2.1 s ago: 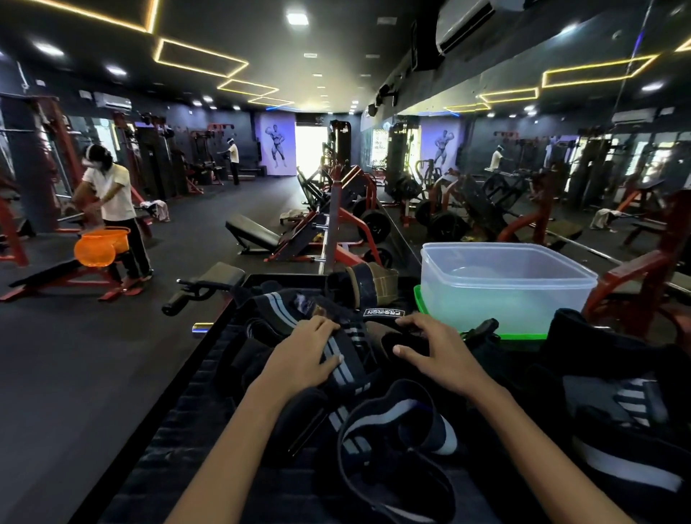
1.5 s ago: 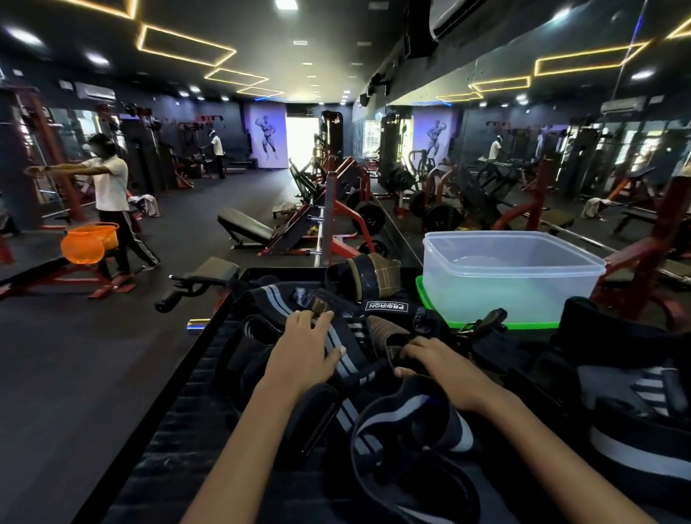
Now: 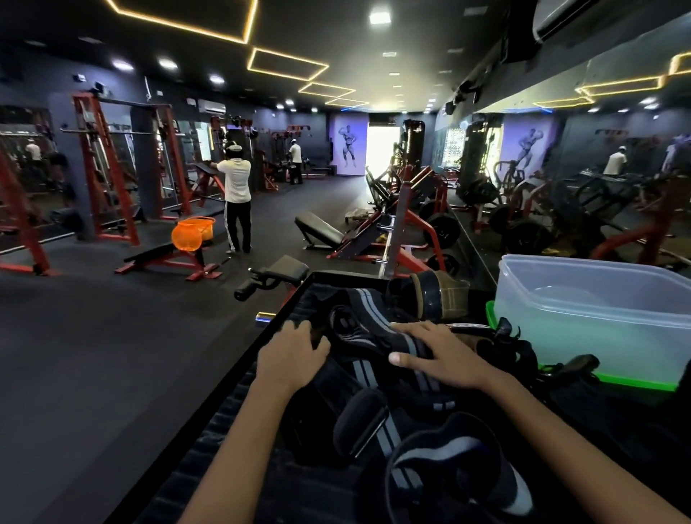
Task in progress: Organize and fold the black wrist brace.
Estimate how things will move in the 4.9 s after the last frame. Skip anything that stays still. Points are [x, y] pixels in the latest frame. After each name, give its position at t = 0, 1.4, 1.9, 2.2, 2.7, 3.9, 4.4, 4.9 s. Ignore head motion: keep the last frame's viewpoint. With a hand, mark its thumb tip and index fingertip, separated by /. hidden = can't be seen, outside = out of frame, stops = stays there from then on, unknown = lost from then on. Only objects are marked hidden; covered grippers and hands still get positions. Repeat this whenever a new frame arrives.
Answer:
black wrap with one grey stripe: [453, 475] [449, 498] [445, 470] [441, 451] [453, 478] [388, 405] [368, 409] [368, 409]
black wrap with two grey stripes: [383, 330] [428, 389] stops
black padded cuff with long strap: [345, 416] [345, 416] [345, 416] [345, 416] [345, 416] [345, 416] [345, 416] [315, 407]
black wrist brace with logo: outside outside outside [667, 376] outside stops
left hand: [324, 336]/[307, 337] [444, 436]/[471, 430] [385, 372]/[417, 381] [374, 361]/[396, 366] [389, 361]/[413, 371] [329, 311]/[336, 295] [329, 378]/[324, 345] [297, 395]/[267, 385]
right hand: [392, 355]/[390, 325] [579, 404]/[616, 382] outside [675, 415]/outside [595, 394]/[584, 349] [467, 407]/[473, 370] [442, 373]/[443, 323] [369, 458]/[360, 430]

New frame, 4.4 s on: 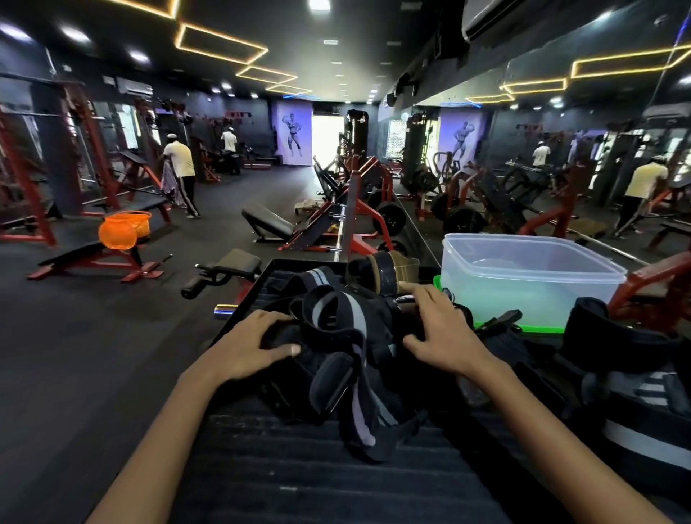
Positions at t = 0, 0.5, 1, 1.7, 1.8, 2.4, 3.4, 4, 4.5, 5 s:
black wrap with one grey stripe: [356, 357] [356, 357] [356, 357] [396, 441] [357, 391] [292, 342] [282, 322] [268, 294] stops
black wrap with two grey stripes: [318, 281] [318, 281] [318, 281] [318, 281] [318, 281] [318, 281] [331, 310] [325, 309] [334, 306] [322, 300]
black padded cuff with long strap: [313, 378] [299, 369] [356, 347] [436, 295] [445, 300] [442, 358] [425, 423] stops
left hand: [301, 350]/[293, 322] [274, 366]/[245, 360] [275, 309]/[268, 348] [332, 360]/[336, 341] [324, 345]/[325, 329] [249, 332]/[238, 313] [293, 321]/[316, 298] [318, 337]/[319, 295] [336, 315]/[319, 291] [337, 327]/[343, 291]
right hand: [400, 334]/[398, 292] [344, 410]/[335, 387] [400, 362]/[419, 333] [537, 320]/[531, 297] [528, 331]/[526, 303] [493, 395]/[497, 367] [413, 414]/[390, 382] [327, 305]/[336, 292] [376, 301]/[380, 269] [339, 301]/[336, 305]

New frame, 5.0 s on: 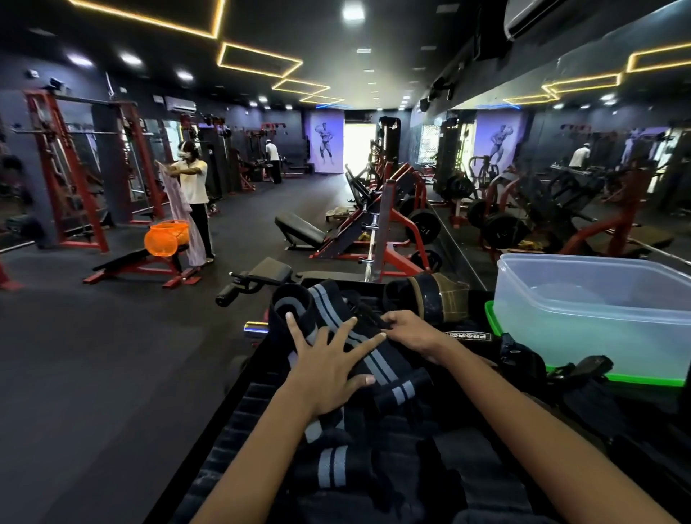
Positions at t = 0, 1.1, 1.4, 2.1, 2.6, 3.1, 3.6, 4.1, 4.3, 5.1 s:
black wrap with two grey stripes: [362, 346] [377, 350] [375, 354] [349, 358] [327, 335] [334, 348] stops
dark brown leather strap: hidden [419, 306] [421, 322] [389, 329] [388, 321] [399, 326] stops
left hand: [376, 369]/[383, 325] [364, 359]/[403, 323] [342, 330]/[348, 321] [383, 354]/[348, 318] [340, 344]/[328, 320] [398, 390]/[380, 333] [460, 417]/[457, 377] [501, 452]/[473, 433] [499, 457]/[473, 441] [501, 447]/[502, 431]
right hand: [377, 332]/[373, 337] [425, 331]/[429, 332] [420, 341]/[422, 338] [373, 369]/[362, 352] [382, 350]/[373, 360] [459, 391]/[463, 348] [532, 405]/[552, 380] [604, 445]/[591, 430] [609, 469]/[574, 434] [511, 462]/[503, 415]

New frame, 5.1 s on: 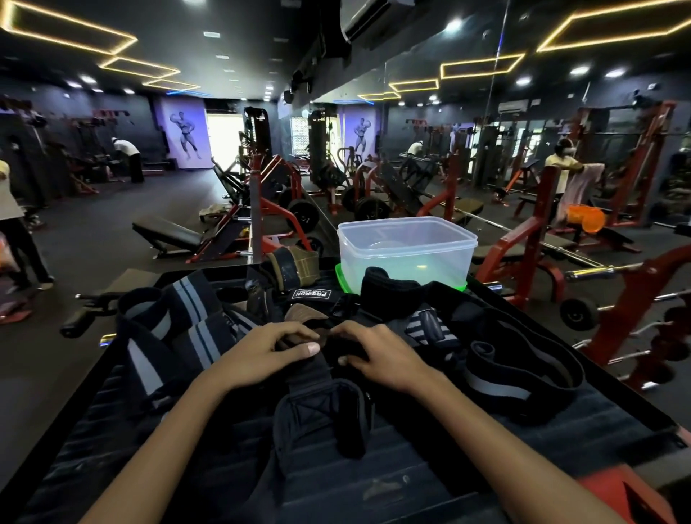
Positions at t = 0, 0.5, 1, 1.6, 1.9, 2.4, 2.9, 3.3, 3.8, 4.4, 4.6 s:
black padded cuff with long strap: [321, 411] [316, 403] [269, 401] [278, 417] stops
black wrist brace with logo: [391, 294] [391, 294] [404, 303] [339, 245] [369, 219] [361, 272] [327, 292] [318, 291] [319, 293] [328, 299] [324, 298]
wide black band with grey stripe: [518, 367] [518, 367] [518, 367] [518, 367] [518, 367] [518, 367] [518, 367] [512, 364] [507, 354] [535, 353] [535, 353]
black wrist wrap with thin grey stripes: [429, 328] [429, 328] [399, 349] [364, 372] [352, 341] [354, 371] stops
olive leather grip pad: [354, 346] [354, 346] [354, 346] hidden hidden hidden hidden [430, 306] [444, 291] [400, 310] [415, 307]
left hand: [319, 348]/[325, 342] [305, 410]/[326, 352] [244, 390]/[270, 348] [320, 323]/[319, 303] [379, 356]/[365, 288] [369, 301]/[364, 282] [341, 280]/[326, 279] [321, 283]/[310, 281] [321, 286]/[310, 290] [330, 290]/[326, 279] [324, 288]/[321, 287]
right hand: [341, 364]/[334, 335] [361, 352]/[335, 330] [356, 353]/[346, 327] [340, 247]/[331, 246] [358, 222]/[356, 211] [362, 271]/[358, 265] [406, 378]/[393, 322] [486, 305]/[477, 283] [471, 336]/[465, 276] [427, 305]/[420, 295] [449, 310]/[438, 293]

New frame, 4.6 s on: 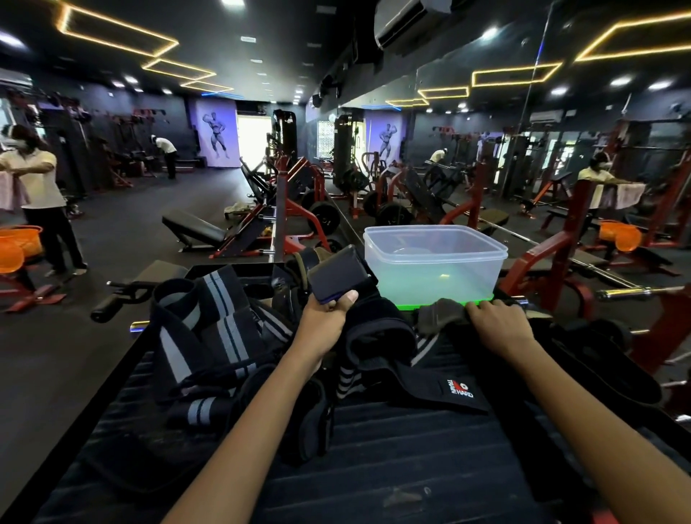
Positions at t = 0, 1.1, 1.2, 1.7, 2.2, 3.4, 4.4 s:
black wrist brace with logo: [354, 299] [355, 297] [346, 299] [392, 344] [383, 325] [402, 335] [398, 348]
black wrist wrap with thin grey stripes: [423, 346] [431, 317] [447, 302] [438, 297] [392, 295] stops
left hand: [353, 290]/[349, 288] [352, 291]/[347, 285] [345, 293]/[339, 280] [346, 328]/[371, 312] [357, 317]/[361, 304] [387, 335]/[381, 327] [388, 340]/[399, 325]
right hand: [476, 322]/[465, 303] [445, 297]/[447, 305] [457, 295]/[461, 305] [471, 295]/[486, 284] [392, 353]/[380, 300] [400, 355]/[398, 320] [398, 347]/[394, 319]

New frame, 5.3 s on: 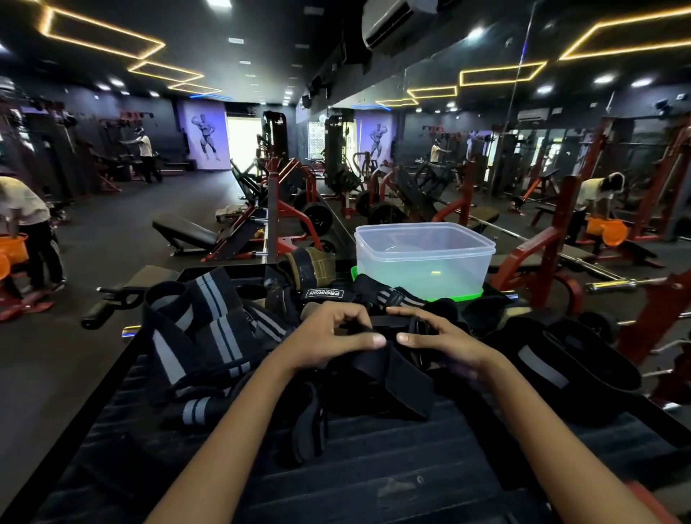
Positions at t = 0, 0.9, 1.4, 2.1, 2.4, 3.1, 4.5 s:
black wrist brace with logo: [389, 348] [366, 318] [378, 329] [377, 329] [380, 328] [390, 325] [399, 319]
left hand: [385, 339]/[368, 342] [348, 301]/[347, 307] [362, 311]/[362, 317] [365, 314]/[364, 318] [371, 310]/[368, 314] [386, 376]/[368, 324] [383, 370]/[367, 303]
right hand: [399, 340]/[387, 311] [403, 319]/[399, 335] [415, 305]/[402, 312] [407, 311]/[401, 307] [405, 308]/[409, 316] [414, 299]/[404, 306] [403, 314]/[404, 307]

